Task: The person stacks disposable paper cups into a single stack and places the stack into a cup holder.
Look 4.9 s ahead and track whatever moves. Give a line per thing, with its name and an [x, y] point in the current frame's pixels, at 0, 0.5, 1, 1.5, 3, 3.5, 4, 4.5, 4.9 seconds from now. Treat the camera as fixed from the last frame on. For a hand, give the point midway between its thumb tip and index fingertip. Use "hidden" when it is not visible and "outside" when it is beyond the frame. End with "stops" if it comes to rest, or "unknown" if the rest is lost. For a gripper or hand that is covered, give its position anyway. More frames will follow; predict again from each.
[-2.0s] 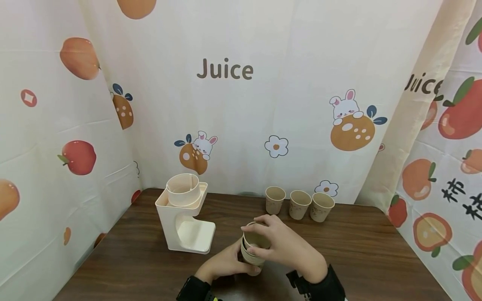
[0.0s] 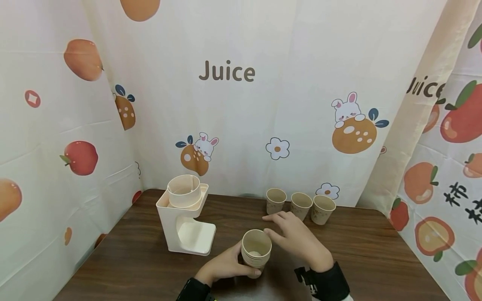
brown paper cup: [276, 201] [276, 201] [276, 201] [271, 198] [270, 210] [271, 219] [272, 227] stops
right hand: [264, 227] [268, 217] [269, 204] [267, 197] [265, 200] [264, 212] [266, 222] stops

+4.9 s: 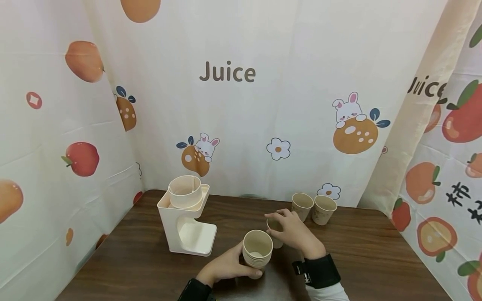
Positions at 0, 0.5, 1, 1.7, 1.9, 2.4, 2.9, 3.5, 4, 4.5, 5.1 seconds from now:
brown paper cup: [275, 231] [276, 228] [277, 218] [276, 216] [275, 218] [265, 228] [260, 237] [257, 245] [256, 247] hidden hidden
right hand: [267, 226] [268, 223] [271, 213] [272, 212] [269, 215] [258, 225] [250, 238] [248, 245] [246, 249] [255, 235] [277, 220]

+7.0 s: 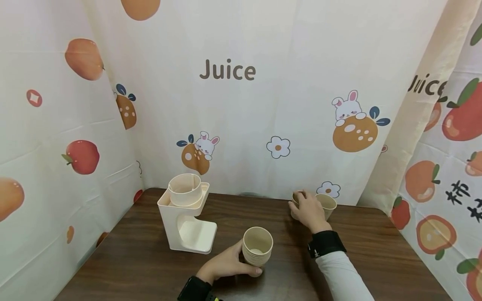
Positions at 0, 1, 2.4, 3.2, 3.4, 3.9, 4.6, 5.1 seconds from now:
brown paper cup: [297, 201] [293, 216] [290, 233] [289, 235] [287, 229] [284, 217] [263, 227] [258, 233]
right hand: [294, 198] [287, 209] [282, 225] [283, 224] [283, 219] [282, 214] [258, 228] [250, 235]

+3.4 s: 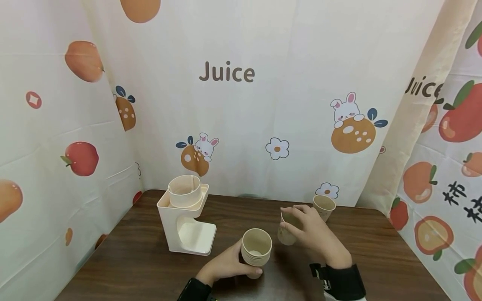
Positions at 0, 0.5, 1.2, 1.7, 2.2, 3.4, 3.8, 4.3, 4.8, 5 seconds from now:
brown paper cup: [287, 229] [285, 217] [264, 227] [259, 233] [257, 241] hidden hidden hidden hidden hidden
right hand: [282, 220] [281, 215] [258, 229] [250, 236] [249, 242] [270, 222] [289, 212] [297, 211] [309, 208] [315, 203]

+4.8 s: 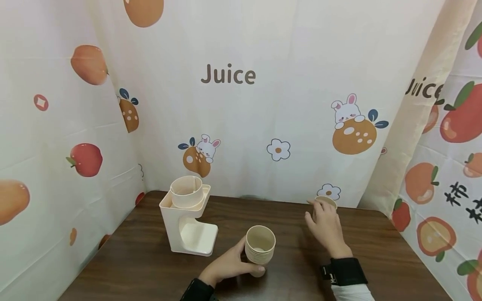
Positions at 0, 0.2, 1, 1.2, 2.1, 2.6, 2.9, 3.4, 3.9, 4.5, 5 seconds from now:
brown paper cup: [325, 204] [325, 204] [318, 212] [319, 213] [305, 222] [293, 232] [290, 237] [288, 241] [288, 241] [285, 220] [283, 213]
right hand: [310, 209] [316, 203] [316, 202] [316, 202] [300, 215] [287, 229] [284, 234] [280, 239] [280, 240] [281, 218] [281, 218]

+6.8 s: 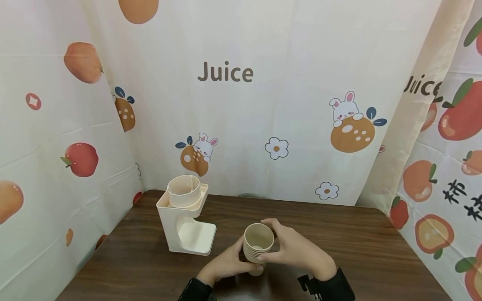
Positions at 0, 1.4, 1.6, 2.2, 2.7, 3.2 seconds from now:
stack of paper cups: [258, 247] [258, 247] [259, 244] [259, 233] [260, 231] [255, 222]
left hand: [259, 250] [253, 250] [253, 248] [254, 239] [255, 237] [250, 229]
right hand: [260, 242] [262, 252] [262, 249] [263, 239] [263, 237] [258, 228]

